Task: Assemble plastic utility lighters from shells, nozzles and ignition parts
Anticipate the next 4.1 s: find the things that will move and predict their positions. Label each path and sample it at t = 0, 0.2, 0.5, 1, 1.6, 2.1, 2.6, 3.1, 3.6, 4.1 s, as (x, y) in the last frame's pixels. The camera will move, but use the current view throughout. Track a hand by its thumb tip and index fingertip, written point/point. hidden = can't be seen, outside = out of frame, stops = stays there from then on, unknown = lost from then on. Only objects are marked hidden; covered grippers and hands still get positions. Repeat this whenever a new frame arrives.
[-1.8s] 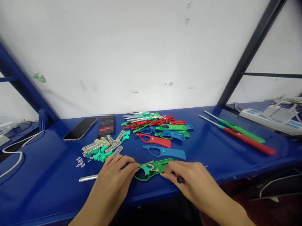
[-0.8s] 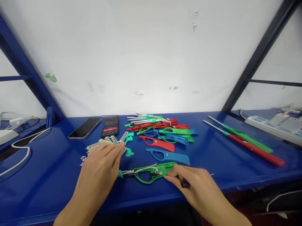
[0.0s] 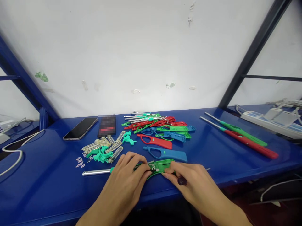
green lighter shell half: (157, 168) (157, 167) (157, 168) (154, 169) (153, 169) (158, 160) (163, 146) stops
metal nozzle tube with wires: (105, 171) (105, 171) (100, 171) (109, 169) (106, 156) (152, 114) (145, 115) (145, 115) (145, 115) hidden
small dark-handled screwdriver: (183, 180) (182, 180) (182, 179) (182, 179) (181, 180) (183, 172) (186, 156) (253, 137) (241, 139) (186, 167)
red utility lighter: (247, 141) (247, 141) (247, 141) (247, 141) (247, 141) (247, 141) (247, 141) (236, 134) (228, 135) (166, 164)
left hand: (147, 167)/(151, 172) (146, 167)/(151, 171) (142, 163)/(147, 165) (125, 166)/(126, 169) (123, 157)/(123, 153) (152, 118)/(151, 111) (163, 173)/(168, 160) (161, 162)/(168, 156) (147, 169)/(155, 166) (143, 185)/(159, 178)
right hand: (165, 173)/(171, 182) (164, 173)/(171, 182) (164, 173)/(170, 181) (164, 173)/(171, 182) (164, 172)/(171, 180) (169, 166)/(173, 170) (176, 150)/(177, 151) (238, 130)/(243, 135) (230, 134)/(236, 141) (172, 165)/(169, 157)

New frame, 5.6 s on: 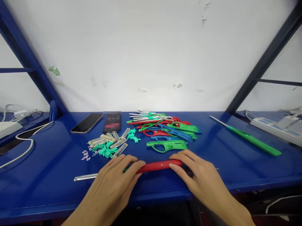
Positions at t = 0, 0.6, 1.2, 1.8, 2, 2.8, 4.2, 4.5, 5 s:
small dark-handled screwdriver: (189, 171) (217, 172) (199, 148) (208, 149) (209, 148) (190, 143) (189, 146) (189, 147) (190, 145)
red utility lighter: (150, 167) (156, 171) (160, 171) stops
left hand: (137, 169)/(146, 165) (148, 177)/(154, 161) (153, 176)/(161, 166) (154, 174)/(161, 164) (153, 175)/(160, 164) (152, 174)/(160, 163) stops
right hand: (172, 163)/(168, 161) (206, 150)/(203, 179) (194, 124)/(195, 158) (202, 123)/(205, 157) (205, 122)/(207, 155) (193, 130)/(186, 143) (189, 141)/(183, 136) (189, 143)/(184, 136) (192, 136)/(188, 128)

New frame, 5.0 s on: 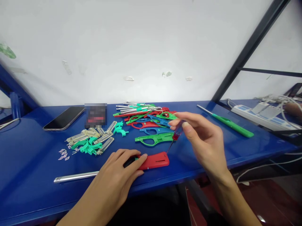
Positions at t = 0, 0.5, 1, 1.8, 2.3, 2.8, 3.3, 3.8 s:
small dark-handled screwdriver: (177, 134) (176, 132) (172, 139) (179, 134) (177, 137) (177, 139) (177, 138) (175, 139)
right hand: (179, 125)/(174, 117) (183, 125)/(176, 115) (176, 136)/(169, 125) (187, 126)/(179, 118) (185, 131)/(177, 126) (176, 136)/(176, 133) (181, 132)/(179, 127) (179, 138)/(176, 132)

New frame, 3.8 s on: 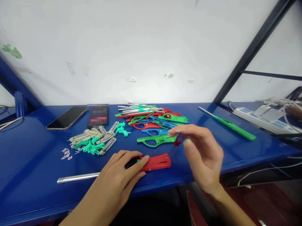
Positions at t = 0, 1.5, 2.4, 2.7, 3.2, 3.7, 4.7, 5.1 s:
small dark-handled screwdriver: (178, 141) (178, 157) (188, 151) (188, 148) (189, 149) (205, 161) hidden hidden
red utility lighter: (150, 163) (150, 164) (148, 163) (148, 165) (150, 166) (151, 171) (148, 170) (141, 167)
left hand: (141, 168)/(151, 158) (140, 168)/(150, 158) (141, 171)/(149, 160) (142, 173)/(149, 161) (140, 173)/(150, 161) (134, 181)/(150, 166) (143, 178)/(150, 163) (139, 174)/(140, 150)
right hand: (182, 140)/(180, 134) (162, 151)/(171, 159) (174, 152)/(166, 158) (178, 151)/(165, 157) (187, 153)/(170, 160) (209, 162)/(181, 167) (55, 146)/(70, 142) (88, 136)/(104, 136)

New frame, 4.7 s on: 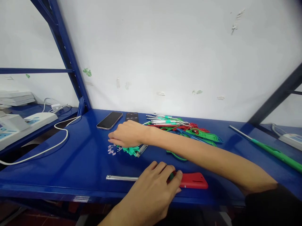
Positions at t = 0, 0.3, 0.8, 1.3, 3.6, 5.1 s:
small dark-handled screwdriver: hidden hidden (230, 188) (217, 189) (240, 194) (220, 188)
red utility lighter: (182, 180) (176, 175) (177, 175) (177, 175) (178, 181) (182, 170)
left hand: (178, 186)/(183, 174) (174, 182)/(174, 159) (168, 175)/(178, 171) (145, 179)/(174, 177) unknown
right hand: (110, 141)/(116, 140) (139, 137)/(146, 139) (197, 181)/(189, 168) (196, 179)/(191, 174) (217, 187)/(190, 168) (199, 176)/(187, 163)

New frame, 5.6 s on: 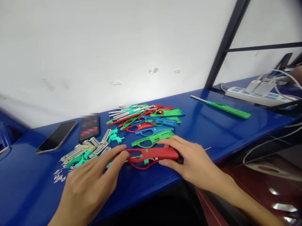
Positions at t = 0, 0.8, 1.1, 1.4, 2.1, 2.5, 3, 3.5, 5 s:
small dark-handled screwdriver: (181, 159) (183, 159) (182, 160) (179, 154) (179, 156) (180, 155) (186, 151) (182, 157) hidden
red utility lighter: (143, 163) (147, 160) (151, 160) (151, 162) (151, 164) (152, 163) (153, 158) (152, 156) (145, 168)
red lighter shell half: (151, 154) (149, 130) (146, 132) stops
clear plastic fuel tank: hidden (165, 153) (163, 152) (163, 153) (162, 152) (162, 150) (165, 143) (161, 151) (159, 153)
left hand: (116, 160)/(128, 152) (134, 131)/(134, 133) (150, 154)/(152, 154) (149, 156)/(153, 157) (148, 154)/(151, 158) (148, 153)/(150, 158) (147, 150)/(148, 156) (156, 157)/(155, 147) (98, 162)/(106, 155)
right hand: (162, 159)/(157, 145) (161, 158)/(159, 150) (165, 152)/(158, 149) (159, 155)/(157, 154) (161, 151)/(158, 150) (164, 149)/(159, 149) (169, 143)/(162, 142) (164, 150)/(158, 148) (167, 155)/(158, 150)

